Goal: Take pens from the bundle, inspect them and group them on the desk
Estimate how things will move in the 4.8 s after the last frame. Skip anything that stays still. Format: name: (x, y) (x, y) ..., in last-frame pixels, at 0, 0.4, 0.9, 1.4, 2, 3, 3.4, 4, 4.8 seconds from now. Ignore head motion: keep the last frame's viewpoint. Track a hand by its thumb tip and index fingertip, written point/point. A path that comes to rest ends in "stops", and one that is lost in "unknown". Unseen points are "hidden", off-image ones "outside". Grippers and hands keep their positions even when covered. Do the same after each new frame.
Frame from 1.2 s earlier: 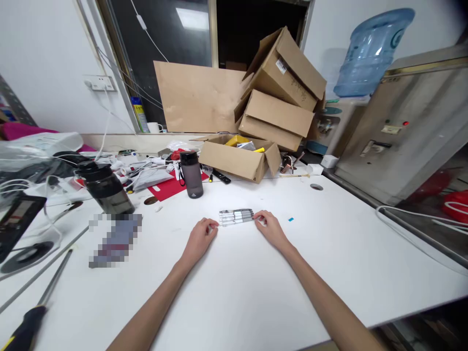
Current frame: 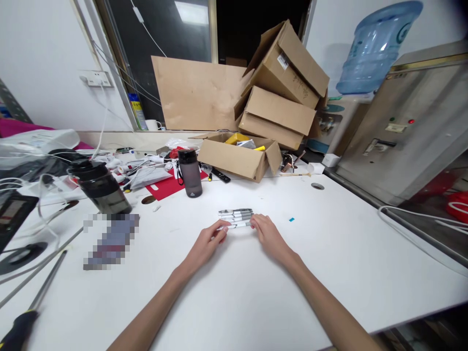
white pen with grey grip: (237, 225) (236, 226) (237, 224) (237, 225) (237, 224) (236, 219) (235, 220) (228, 218) (233, 221)
left hand: (228, 229)/(232, 229) (230, 226)/(229, 235) (226, 223)/(233, 224) (227, 224)/(234, 225) (226, 223)/(233, 225) (221, 219)/(227, 220) (220, 219)/(227, 220) (214, 215)/(220, 216) (219, 218)/(225, 221)
right hand: (258, 224)/(254, 232) (257, 223)/(251, 231) (247, 225)/(245, 223) (247, 224)/(242, 224) (247, 224)/(243, 221) (258, 212)/(258, 209) (259, 211)/(256, 215) (262, 208)/(261, 219) (262, 210)/(259, 211)

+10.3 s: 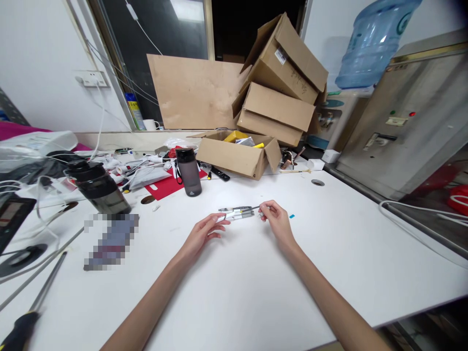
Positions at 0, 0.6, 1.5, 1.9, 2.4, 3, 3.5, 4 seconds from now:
left hand: (218, 217)/(225, 216) (221, 218)/(228, 216) (222, 219)/(229, 218) (224, 220)/(231, 219) (226, 223)/(234, 224) stops
right hand: (261, 205)/(261, 208) (261, 206)/(257, 206) (257, 208)/(256, 207) (251, 215)/(249, 214) (251, 214)/(248, 219) (250, 218)/(247, 215) (250, 219)/(247, 216) (252, 214)/(247, 220)

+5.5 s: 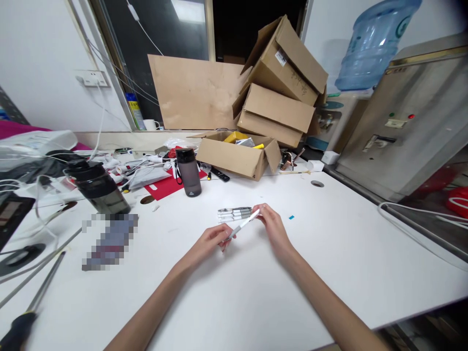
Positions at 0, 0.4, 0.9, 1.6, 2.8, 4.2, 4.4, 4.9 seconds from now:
white pen with grey grip: (244, 224) (265, 222) (267, 218) (268, 217) (270, 214) (237, 238) (238, 227) (237, 218)
left hand: (233, 230)/(235, 241) (230, 237)/(233, 242) (229, 239)/(234, 244) (229, 239)/(234, 244) (230, 239)/(234, 245) (236, 236)/(238, 238) (226, 227)/(227, 227) (217, 217)/(218, 218)
right hand: (261, 206)/(254, 214) (277, 197)/(276, 206) (285, 198)/(289, 205) (288, 196)/(289, 204) (289, 197)/(290, 201) (239, 235)/(238, 238) (253, 215)/(250, 225) (256, 214)/(255, 214)

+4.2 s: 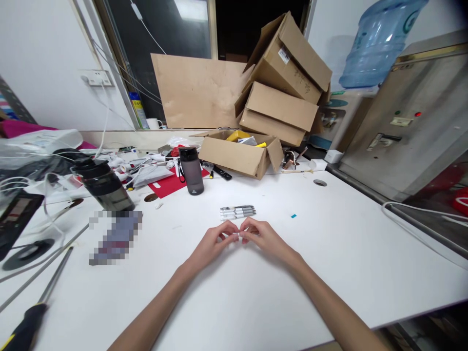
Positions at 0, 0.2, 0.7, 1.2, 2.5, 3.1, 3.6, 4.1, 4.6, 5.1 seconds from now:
white pen with grey grip: (240, 235) (240, 225) (240, 215) (240, 235) (244, 250) stops
white pen with grey grip: (238, 216) (238, 216) (238, 216) (238, 216) (238, 216) (240, 217) (236, 224) stops
left hand: (239, 233)/(241, 235) (229, 224)/(230, 225) (220, 215)/(221, 216) (226, 241)/(227, 240) (217, 221)/(218, 218) (224, 223)/(226, 216) (229, 228)/(230, 223) (232, 228)/(237, 234) (226, 223)/(222, 239) (226, 223)/(223, 238)
right hand: (242, 233)/(241, 235) (255, 212)/(252, 222) (259, 212)/(258, 212) (260, 233)/(257, 234) (261, 221)/(258, 211) (256, 218)/(255, 217) (253, 222)/(250, 229) (265, 227)/(256, 231) (252, 223)/(248, 225) (250, 223)/(247, 223)

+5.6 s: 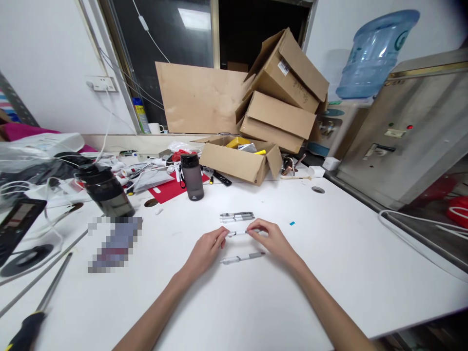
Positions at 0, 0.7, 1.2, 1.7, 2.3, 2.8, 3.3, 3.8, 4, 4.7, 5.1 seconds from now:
white pen with grey grip: (238, 233) (240, 232) (239, 228) (238, 226) (237, 229) (232, 223) (233, 224) (233, 227) stops
left hand: (227, 231)/(222, 247) (227, 231)/(224, 249) (226, 229)/(230, 238) (223, 227)/(228, 236) (224, 228)/(229, 237) (219, 224)/(222, 233) (220, 225)/(223, 235) (222, 226)/(226, 237) stops
right hand: (250, 232)/(248, 234) (251, 228)/(251, 225) (257, 220)/(254, 221) (263, 216)/(260, 218) (256, 224)/(253, 232) (267, 212)/(264, 222) (269, 210)/(267, 222) (264, 214)/(262, 220) (263, 215)/(261, 219) stops

